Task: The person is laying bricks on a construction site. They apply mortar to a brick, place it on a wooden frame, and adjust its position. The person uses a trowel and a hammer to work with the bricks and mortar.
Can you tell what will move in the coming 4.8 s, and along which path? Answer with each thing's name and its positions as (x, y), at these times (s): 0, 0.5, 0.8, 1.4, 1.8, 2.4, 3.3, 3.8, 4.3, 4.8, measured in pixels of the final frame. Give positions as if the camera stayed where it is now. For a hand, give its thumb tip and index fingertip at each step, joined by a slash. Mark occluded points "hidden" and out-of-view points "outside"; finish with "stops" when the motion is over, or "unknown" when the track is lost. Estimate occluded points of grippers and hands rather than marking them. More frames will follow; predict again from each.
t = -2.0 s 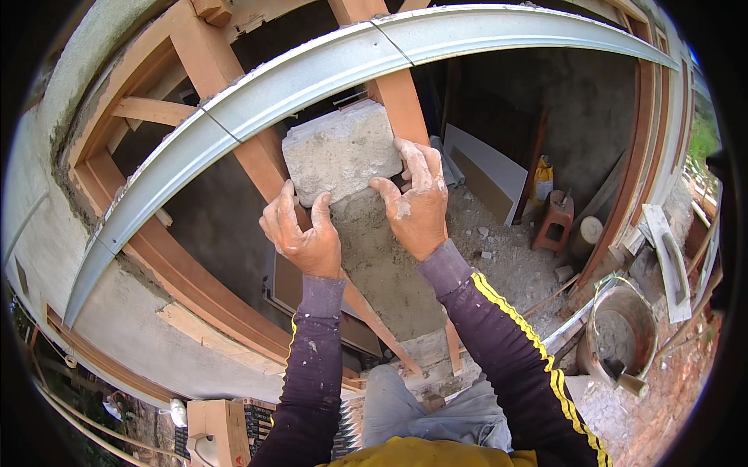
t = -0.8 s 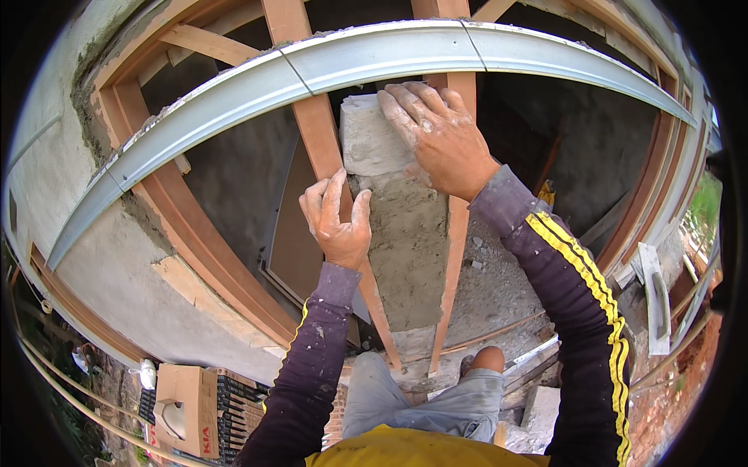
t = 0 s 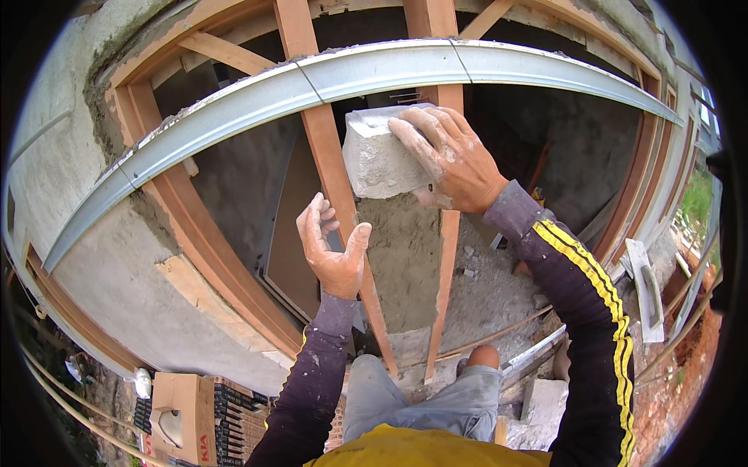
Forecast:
white chipped concrete block: (386, 152) (498, 249) (537, 316) (491, 319) (494, 321) (469, 323) (445, 333) (489, 341) (522, 362) (529, 378)
wooden-handled hatchet: (501, 431) (501, 431) (501, 431) (493, 436) (518, 431) (521, 415) (520, 418) (515, 414) (545, 458) (617, 433)
grey concrete block offcut: (543, 400) (543, 400) (543, 400) (543, 400) (543, 400) (543, 400) (543, 400) (543, 400) (545, 435) (608, 412)
left hand: (368, 223)/(320, 196) (495, 319)/(442, 223) (529, 338)/(514, 282) (480, 326)/(482, 282) (482, 335)/(485, 280) (462, 340)/(458, 282) (442, 357)/(425, 302) (473, 364)/(485, 303) (504, 381)/(527, 332) (511, 392)/(537, 352)
right hand: (422, 183)/(391, 120) (485, 314)/(547, 240) (511, 360)/(571, 323) (478, 456)/(494, 454) (506, 443)/(522, 444) (507, 427)/(523, 424) (503, 428)/(524, 424) (502, 429)/(518, 428) (519, 459)/(530, 463) (594, 428)/(591, 437)

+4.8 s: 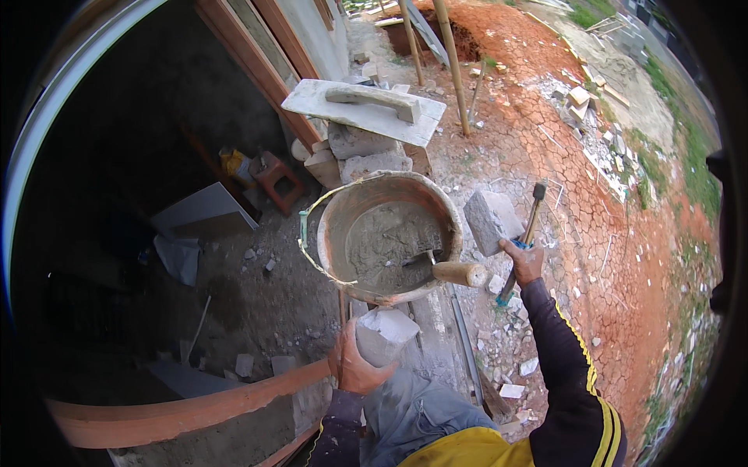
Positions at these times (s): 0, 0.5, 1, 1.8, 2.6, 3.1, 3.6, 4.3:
white chipped concrete block: (385, 335) (387, 336) (398, 332) (403, 326) (445, 344) stops
wooden-handled hatchet: (532, 218) (457, 157) (431, 161) (458, 162) (509, 359) (541, 363) (572, 333) (487, 337)
grey concrete block offcut: (492, 219) (421, 164) (393, 160) (395, 153) stops
left hand: (394, 361)/(354, 317) (397, 358)/(357, 320) (407, 349)/(376, 310) (407, 350)/(382, 304) (443, 368)/(429, 319) stops
right hand: (503, 240)/(512, 243) (440, 190)/(449, 178) (424, 184)/(430, 172) (439, 185)/(442, 179) (493, 388)/(496, 372) (494, 383)/(496, 368) (545, 371)/(535, 354) (483, 353)/(483, 356)

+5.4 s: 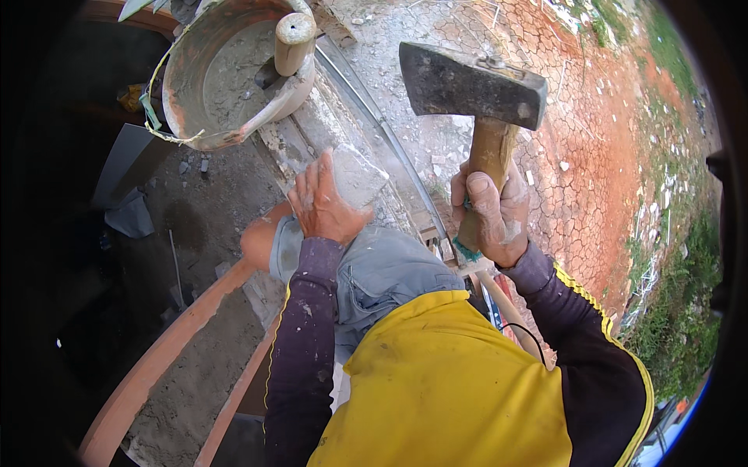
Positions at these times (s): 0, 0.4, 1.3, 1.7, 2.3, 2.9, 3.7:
white chipped concrete block: (356, 177) (356, 177) (352, 176) (326, 165) (340, 185) (336, 177) (315, 201)
wooden-handled hatchet: (491, 138) (437, 167) (428, 175) (441, 158) (437, 152) (433, 162) (433, 155)
left hand: (365, 206)/(326, 149) (366, 205)/(324, 149) (360, 198)/(319, 146) (335, 205)/(355, 161) (338, 181)/(297, 163) (334, 203)/(301, 164) (275, 233)/(275, 193)
right hand: (470, 187)/(463, 186) (431, 186)/(433, 179) (427, 198)/(430, 197) (435, 189)/(439, 168) (429, 185)/(436, 168) (427, 196)/(432, 174) (429, 192)/(435, 172)

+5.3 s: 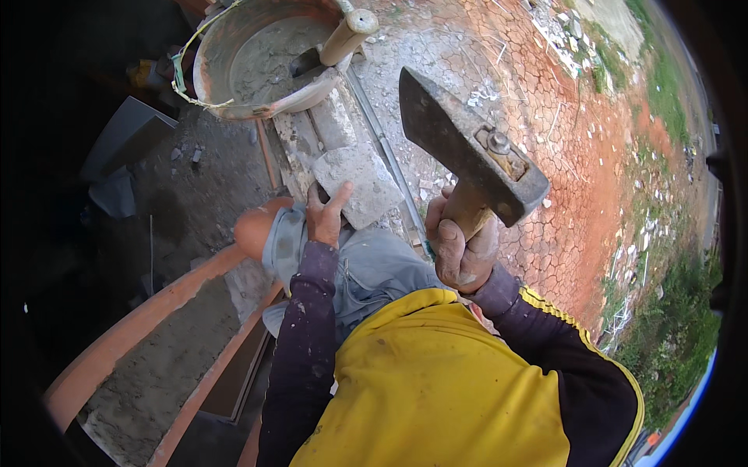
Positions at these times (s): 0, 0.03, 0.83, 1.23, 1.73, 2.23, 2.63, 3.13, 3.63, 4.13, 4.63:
white chipped concrete block: (356, 184) (356, 184) (353, 185) (352, 184) (352, 184) (369, 161) (352, 177) (353, 190) (339, 159) stops
wooden-handled hatchet: (473, 187) (447, 181) (441, 159) (420, 180) (431, 162) (429, 124) (395, 137) (396, 156) (399, 157) (400, 167) (396, 158)
left hand: (346, 184)/(333, 176) (347, 184)/(334, 177) (345, 183)/(333, 175) (343, 179)/(330, 172) (340, 179)/(323, 167) (280, 169)/(306, 141) (345, 190)/(312, 156) (344, 191)/(325, 177) (349, 169)/(308, 166) (350, 169)/(308, 174) (350, 171)/(311, 175)
right hand: (427, 217)/(433, 190) (421, 214)/(427, 189) (438, 210)/(439, 198) (420, 215)/(429, 209) (425, 192)/(426, 192) (414, 150)/(399, 149) (385, 170)/(379, 151) (398, 191)/(387, 160) (400, 182)/(408, 158) (405, 192)/(413, 173) (398, 186)/(408, 170)

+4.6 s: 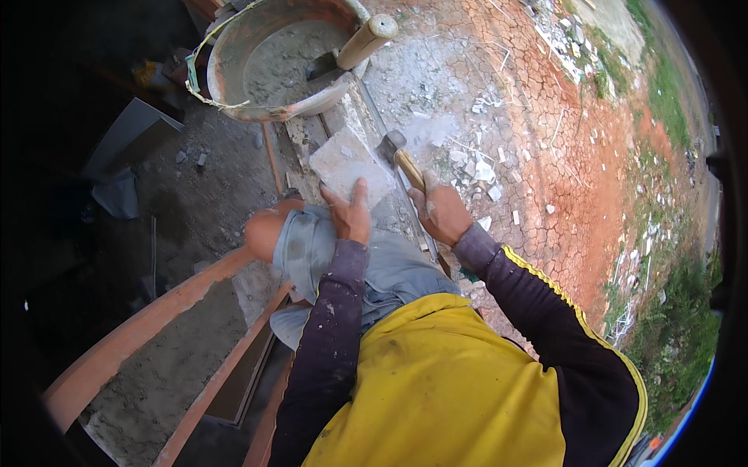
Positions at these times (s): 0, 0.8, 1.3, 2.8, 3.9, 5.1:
white chipped concrete block: (351, 168) (350, 168) (350, 172) (353, 192) stops
wooden-handled hatchet: (408, 167) (414, 142) (403, 153) (397, 150) (453, 172) (433, 167)
right hand: (409, 195)/(420, 179) (410, 171)/(421, 159) (407, 176)/(418, 165) (399, 176)/(410, 168) (438, 210)/(445, 195) (424, 197)/(432, 188)

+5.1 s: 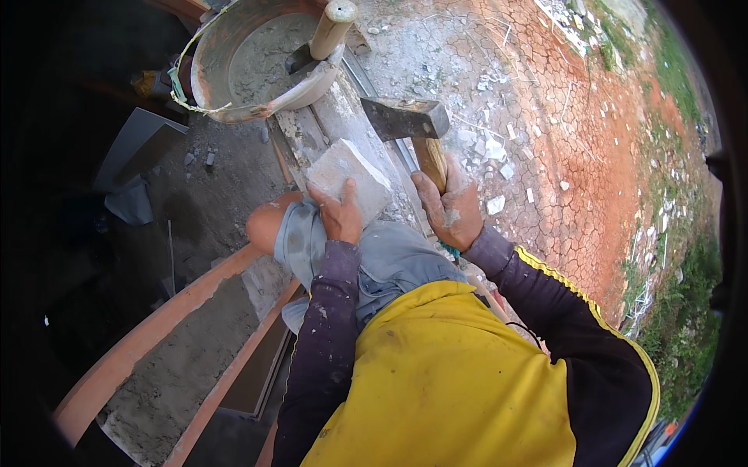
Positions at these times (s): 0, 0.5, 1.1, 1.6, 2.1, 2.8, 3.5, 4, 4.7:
white chipped concrete block: (349, 181) (346, 169) (249, 264) (299, 344) (313, 358) (321, 358) stops
wooden-handled hatchet: (427, 149) (413, 131) (346, 170) (346, 178) stops
wooden-handled mortar trowel: (326, 36) (326, 36) (326, 36) (326, 36) (332, 35) (266, 39) (328, 39) (325, 12) (324, 56)
left hand: (349, 180)/(309, 180) (386, 173)/(311, 170) (227, 310)/(225, 255) (296, 371)/(283, 340) (317, 387)/(300, 361) (321, 379)/(312, 359) stops
right hand: (419, 182)/(428, 171) (421, 157)/(423, 135) (374, 181)/(359, 160) (315, 37)/(298, 21) (340, 30)/(345, 22) (290, 36)/(302, 35) (317, 44)/(335, 33) (345, 7)/outside (313, 47)/(346, 48)

